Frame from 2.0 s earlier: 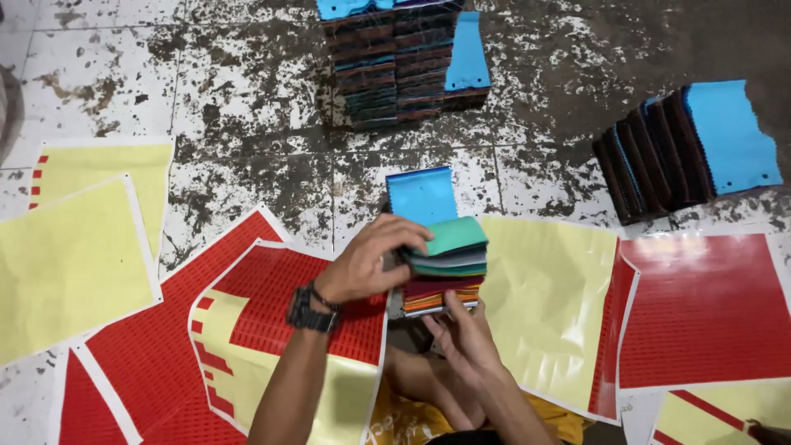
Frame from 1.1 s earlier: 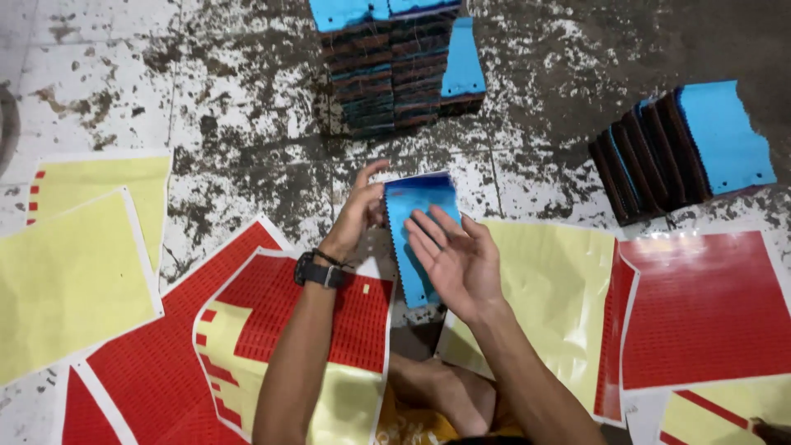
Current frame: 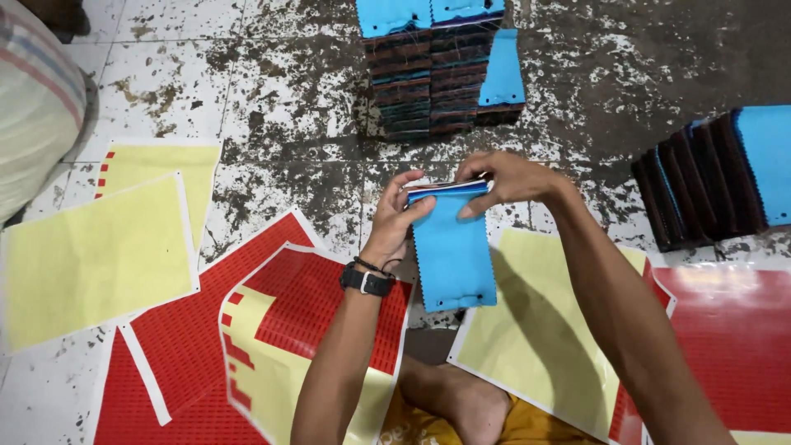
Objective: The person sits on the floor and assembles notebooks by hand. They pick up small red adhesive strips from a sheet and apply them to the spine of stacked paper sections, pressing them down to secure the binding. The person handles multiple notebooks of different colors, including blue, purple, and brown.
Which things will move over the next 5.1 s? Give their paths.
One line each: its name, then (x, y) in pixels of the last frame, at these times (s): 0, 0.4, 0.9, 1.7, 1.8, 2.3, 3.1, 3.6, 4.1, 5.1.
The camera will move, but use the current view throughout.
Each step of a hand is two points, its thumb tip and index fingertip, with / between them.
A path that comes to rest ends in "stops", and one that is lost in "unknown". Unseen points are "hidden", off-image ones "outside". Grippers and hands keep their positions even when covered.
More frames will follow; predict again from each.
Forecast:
fabric swatch book with blue cover: (454, 248) (452, 247) (454, 247) (452, 245) (453, 247) (530, 180) (527, 54) (506, 56) (502, 54) (505, 80)
fabric swatch book with blue cover: (441, 218) (441, 218) (441, 218) (441, 218) (441, 218) (441, 218) (441, 218) (441, 218) (441, 218) (447, 234)
left hand: (433, 198)/(419, 172) (428, 198)/(414, 171) (438, 197)/(416, 172) (451, 269)/(415, 243) (450, 270)/(416, 247) (521, 255)/(481, 190) (513, 98)/(506, 111) (507, 81)/(495, 102) (500, 89)/(483, 114) (424, 209)/(402, 195)
right hand: (459, 219)/(459, 191) (475, 208)/(464, 198) (456, 215)/(455, 192) (458, 205)/(453, 185) (456, 202)/(454, 185) (540, 121)/(538, 123) (536, 17)/(535, 21) (512, 22)/(510, 33) (500, 20)/(518, 16) (477, 233)/(487, 207)

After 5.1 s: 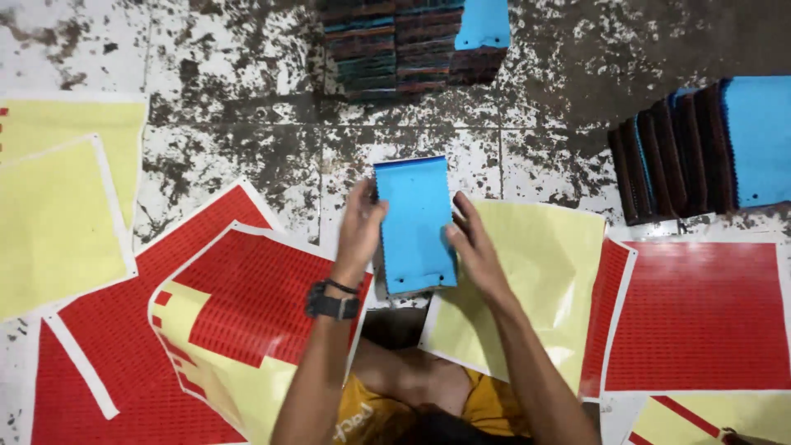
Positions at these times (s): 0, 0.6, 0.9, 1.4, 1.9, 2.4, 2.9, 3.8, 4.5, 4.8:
yellow backing sheet with a band of red stickers: (529, 294) (529, 294) (529, 294) (492, 280) (493, 278) (505, 281) (515, 286) (532, 292) (548, 292) (559, 293)
small red sticker: hidden hidden hidden hidden hidden hidden hidden (568, 361) (555, 338) (573, 341)
small red sticker: hidden hidden hidden hidden hidden hidden hidden (569, 376) (559, 360) (582, 368)
left hand: (388, 200)/(365, 180) (393, 167)/(377, 160) (409, 222)/(414, 248) (545, 383)/(563, 342) (542, 386)/(567, 375) (563, 404)/(563, 388) (567, 391)/(558, 389) (563, 386)/(562, 360) (555, 374)/(547, 335) (574, 401)/(563, 343)
right hand: (447, 227)/(459, 193) (426, 246)/(443, 206) (487, 286)/(491, 290) (592, 408)/(596, 397) (550, 390)/(571, 392) (564, 404)/(577, 406) (557, 392)/(572, 395) (561, 387)/(572, 392) (566, 378)/(578, 381) (560, 400)/(573, 393)

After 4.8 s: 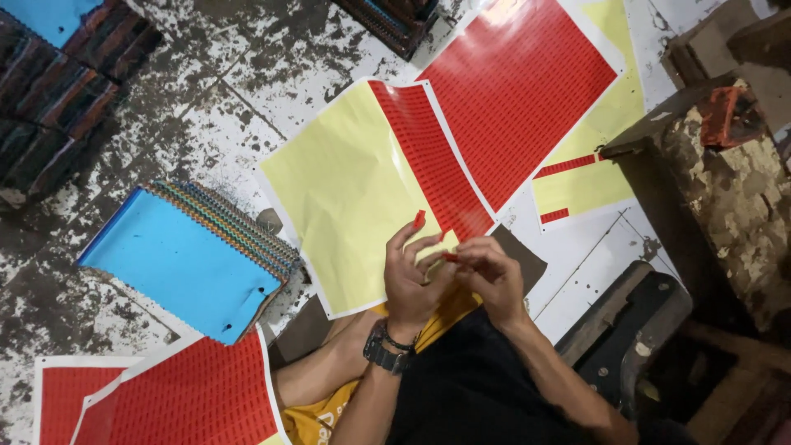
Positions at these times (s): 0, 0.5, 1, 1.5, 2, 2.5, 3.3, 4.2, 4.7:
small red sticker: (420, 219) (425, 219) (397, 217) (409, 226) (394, 233) (382, 225) (374, 229) (205, 294) (32, 355)
small red sticker: hidden hidden hidden (394, 222) (378, 228) (364, 223) (356, 225) (228, 294) (112, 357)
small red sticker: (442, 234) (447, 243) (428, 237) (433, 247) (420, 252) (409, 239) (400, 241) (221, 305) hidden
small red sticker: (450, 257) (450, 264) (438, 255) (439, 261) (424, 262) (415, 250) (407, 251) (234, 319) hidden
small red sticker: hidden hidden hidden (408, 313) (398, 312) (387, 300) (377, 304) (252, 406) (133, 444)
left hand: (456, 266)/(416, 227) (454, 271)/(422, 229) (423, 253)/(399, 219) (394, 256)/(395, 230) (379, 261)/(378, 235) (353, 257)/(363, 231) (341, 259)/(356, 233) (181, 355)/(207, 304) (37, 408)/(97, 365)
right hand: (451, 270)/(454, 256) (454, 259)/(453, 262) (442, 299)/(447, 289) (454, 246)/(470, 245) (440, 230)/(455, 226) (405, 313)/(416, 305) (443, 228)/(450, 226) (310, 281)/(305, 262) (143, 341)/(134, 343)

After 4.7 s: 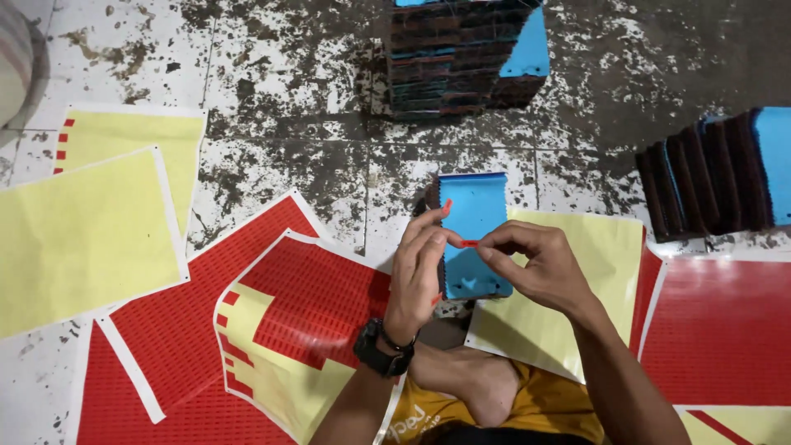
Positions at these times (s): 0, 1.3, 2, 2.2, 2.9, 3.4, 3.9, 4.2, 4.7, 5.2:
small red sticker: (447, 205) hidden hidden (428, 180) (449, 196) (449, 189) (449, 183) (449, 183) hidden hidden
small red sticker: (470, 244) (449, 186) (449, 185) hidden hidden hidden hidden hidden hidden hidden
small red sticker: hidden hidden hidden hidden hidden hidden hidden hidden (442, 199) (451, 183)
small red sticker: (436, 298) hidden hidden hidden hidden hidden hidden hidden (411, 230) hidden
left hand: (438, 233)/(462, 240) (422, 208)/(436, 197) (420, 204)/(442, 181) (411, 208)/(424, 175) (433, 210)/(446, 182) (418, 200)/(445, 188) (412, 204)/(436, 176) (409, 203)/(415, 168) (420, 204)/(425, 173) (422, 203)/(433, 174)
right hand: (483, 251)/(478, 247) (460, 195)/(455, 190) (462, 189)/(460, 177) (469, 179)/(465, 180) (464, 202)/(460, 197) (457, 193)/(453, 191) (466, 178)/(469, 181) (463, 185)/(464, 169) (466, 220)/(470, 211) (462, 183)/(454, 185)

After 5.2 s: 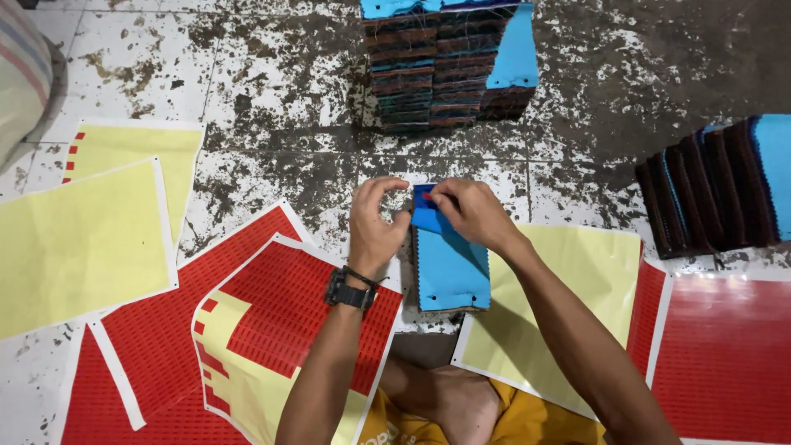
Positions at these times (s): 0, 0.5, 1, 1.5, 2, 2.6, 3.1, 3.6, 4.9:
small red sticker: hidden hidden hidden (423, 211) (427, 197) (427, 193) (427, 193) hidden hidden
small red sticker: hidden hidden hidden (396, 237) hidden hidden hidden (416, 226) hidden
small red sticker: hidden hidden hidden (393, 249) hidden hidden hidden (411, 239) hidden
small red sticker: hidden hidden hidden (387, 257) hidden hidden hidden (406, 249) hidden
left hand: (396, 214)/(406, 186) (398, 209)/(418, 198) (390, 216)/(412, 190) (408, 197)/(408, 176) (398, 202)/(408, 192) (400, 206)/(421, 198) (392, 210)/(410, 190) (421, 176)/(431, 170) (403, 207)/(425, 195)
right hand: (436, 195)/(430, 197) (431, 201)/(430, 197) (439, 186)/(447, 196) (435, 211)/(428, 203) (438, 198)/(435, 199) (436, 199)/(438, 182) (438, 186)/(444, 192) (427, 229)/(422, 225) (442, 197)/(441, 183)

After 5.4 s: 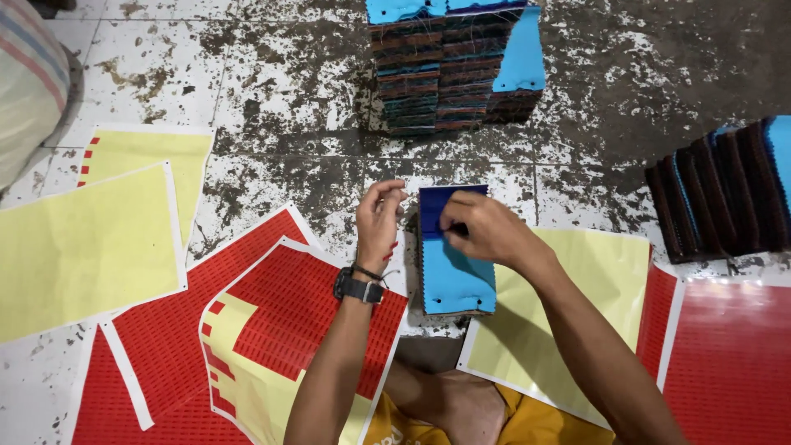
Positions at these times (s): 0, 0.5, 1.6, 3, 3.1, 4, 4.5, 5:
small red sticker: (394, 245) (424, 230) (433, 196) hidden hidden hidden hidden hidden
small red sticker: (389, 256) hidden hidden (435, 200) (434, 196) hidden hidden hidden
left hand: (395, 191)/(402, 183) (401, 176)/(410, 170) (412, 212)/(425, 199) (392, 181)/(398, 173) (397, 190)/(406, 186) (412, 208)/(428, 198) (414, 201)/(435, 202) (409, 186)/(435, 196)
right hand: (452, 235)/(452, 232) (435, 232)/(431, 231) (455, 199)/(454, 192) (445, 203)/(443, 204) (444, 197)/(442, 198) (462, 201)/(458, 185) (459, 244)/(457, 217) (464, 230)/(453, 215)

